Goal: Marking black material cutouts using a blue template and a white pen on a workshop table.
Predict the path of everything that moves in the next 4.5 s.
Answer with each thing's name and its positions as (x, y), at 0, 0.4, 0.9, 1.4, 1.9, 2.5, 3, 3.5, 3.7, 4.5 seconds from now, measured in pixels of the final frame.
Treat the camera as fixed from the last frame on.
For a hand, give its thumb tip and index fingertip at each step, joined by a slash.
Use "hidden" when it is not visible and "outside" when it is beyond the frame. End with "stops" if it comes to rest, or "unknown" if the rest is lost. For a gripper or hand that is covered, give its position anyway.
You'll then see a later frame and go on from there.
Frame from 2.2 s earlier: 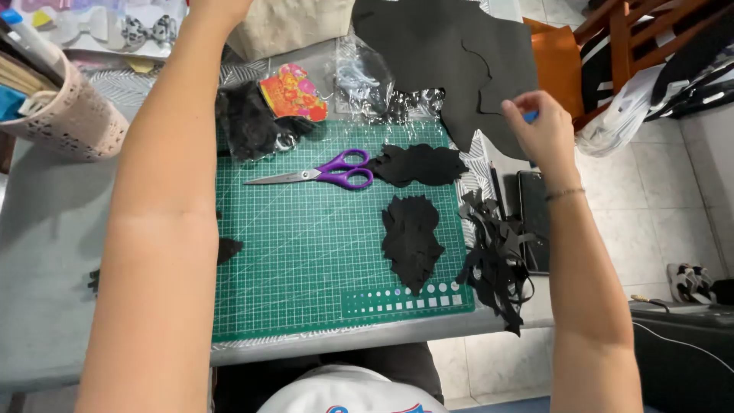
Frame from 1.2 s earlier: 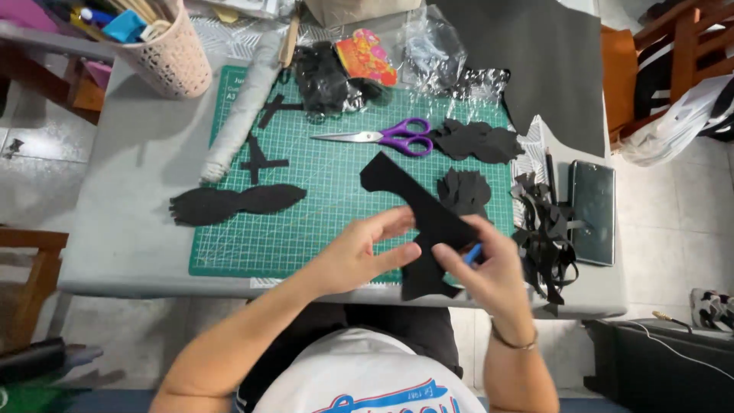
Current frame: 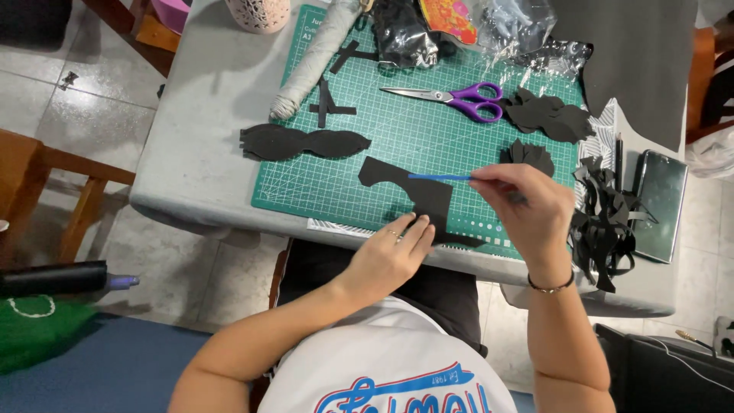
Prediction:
blue rectangular template: (440, 178) (398, 175) stops
pink lattice cup of stationery: (259, 13) (259, 13) outside outside (270, 14) (244, 37) (258, 46) (252, 40) (243, 31) (220, 35)
bagged bundle of wooden skewers: hidden hidden hidden hidden outside (374, 53) (360, 107) (370, 93) (372, 63) outside
left hand: (432, 243)/(432, 229) (455, 256)/(441, 222) outside (289, 10)/outside (294, 37)/outside (267, 67)/outside (256, 55)/(206, 6) (259, 55)/outside (257, 54)/outside (234, 56)/(161, 5)
right hand: (473, 177)/(477, 174) (421, 188)/(417, 187) (371, 153)/(368, 148) (318, 74)/(322, 20) (306, 7)/outside (284, 63)/(264, 27) (299, 122)/(288, 87) (302, 101)/(291, 69) (281, 76)/(263, 38) (231, 5)/(285, 7)

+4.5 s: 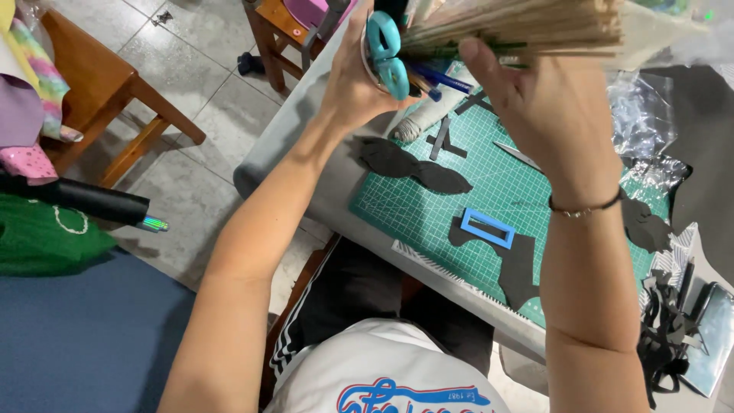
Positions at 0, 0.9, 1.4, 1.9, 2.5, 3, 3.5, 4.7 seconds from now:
pink lattice cup of stationery: (396, 55) (392, 53) (390, 53) (405, 65) (400, 84) stops
bagged bundle of wooden skewers: (522, 29) (571, 7) hidden hidden hidden hidden hidden hidden
white pen: hidden hidden hidden hidden (593, 194) (549, 290) (554, 293) (610, 330)
left hand: (409, 81)/(378, 21) (424, 89)/outside (422, 85)/(380, 16) (420, 91)/(397, 10) (382, 95)/(328, 24) (504, 291)/(517, 282) (517, 283)/(520, 273) (464, 246)/(467, 224)
right hand: (471, 53)/(496, 63) (412, 44)/(419, 35) (406, 14)/(428, 30) unknown

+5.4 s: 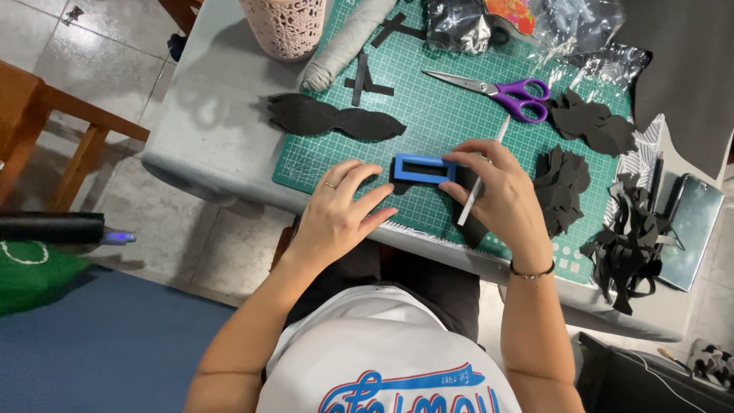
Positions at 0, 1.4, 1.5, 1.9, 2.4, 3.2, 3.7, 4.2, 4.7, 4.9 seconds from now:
blue rectangular template: (424, 170) (555, 199) (554, 199) (532, 195) (498, 188) (444, 173) stops
irregular black foam scrap: (454, 193) (449, 204) (451, 202) (446, 198) (446, 200) (461, 208) stops
white pen: (484, 170) (600, 249) (600, 247) (584, 242) (549, 229) (498, 186) stops
left hand: (396, 205)/(391, 188) (464, 265)/(461, 208) (466, 267)/(459, 211) (447, 267)/(440, 213) (449, 272)/(453, 224) (426, 179)/(434, 147) (426, 179)/(436, 151) stops
right hand: (442, 184)/(446, 156) (561, 225)/(584, 209) (562, 225)/(583, 209) (540, 221)/(565, 200) (505, 212)/(527, 194) (462, 191)/(472, 166) (460, 192)/(479, 156) stops

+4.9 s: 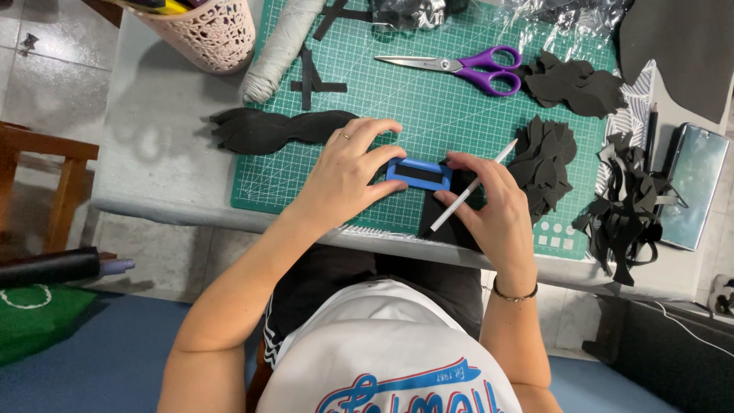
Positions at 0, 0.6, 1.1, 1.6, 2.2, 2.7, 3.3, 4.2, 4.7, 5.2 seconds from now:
white pen: (474, 185) (474, 187) (474, 185) (513, 191) (506, 197) (505, 194) (480, 187) (465, 174) (445, 173) (498, 169)
left hand: (397, 183)/(401, 156) (402, 184)/(399, 158) (413, 185)/(411, 159) stops
right hand: (435, 193)/(450, 154) (439, 188)/(448, 161) (441, 188)/(449, 164) (478, 182)/(502, 186) (479, 182)/(501, 191) (474, 182)/(494, 189) (458, 175)/(469, 186) (436, 167)/(453, 174) (418, 167)/(434, 173) (464, 167)/(479, 171)

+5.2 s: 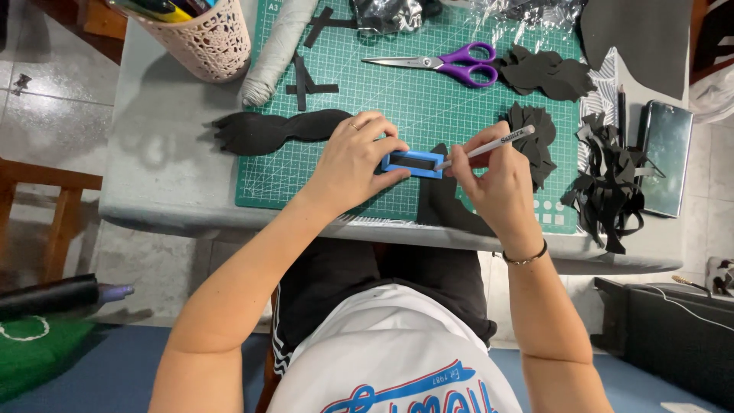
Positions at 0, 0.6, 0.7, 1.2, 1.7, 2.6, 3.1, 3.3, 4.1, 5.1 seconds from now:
blue rectangular template: (413, 163) (409, 163) (410, 163) (409, 163) (407, 165) (436, 168) stops
white pen: (485, 148) (444, 148) (454, 145) (441, 144) (437, 151) (495, 178) stops
left hand: (407, 173)/(401, 152) (409, 171)/(400, 152) (408, 172)/(401, 153) (411, 170)/(399, 155) (409, 171)/(399, 156) (427, 177)/(423, 154) (433, 189)/(431, 135) (435, 189)/(431, 137) (435, 190)/(430, 140) (434, 190)/(428, 143)
right hand: (454, 150)/(468, 151) (412, 150)/(430, 148) (421, 150)/(441, 149) (409, 151)/(427, 149) (408, 155)/(427, 151) (461, 180)/(467, 156) stops

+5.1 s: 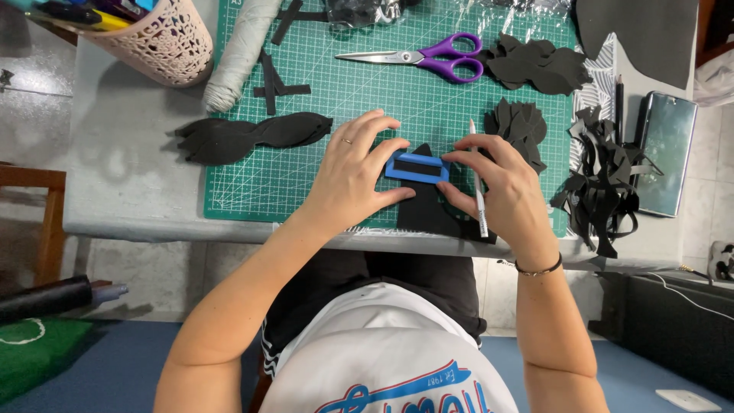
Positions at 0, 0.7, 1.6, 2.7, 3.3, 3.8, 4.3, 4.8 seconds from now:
white pen: (478, 178) (477, 179) (476, 178) (480, 167) (490, 173) (489, 173) (499, 164) (495, 149)
left hand: (414, 195)/(405, 146) (416, 189)/(407, 146) (417, 184)/(411, 151) (415, 180)/(411, 156) stops
right hand: (443, 181)/(448, 158) (444, 180)/(448, 158) (442, 180)/(447, 157) (433, 164)/(453, 162) (449, 161)/(464, 169) (445, 159)/(461, 168) (452, 159)/(468, 162) (454, 162)/(475, 159)

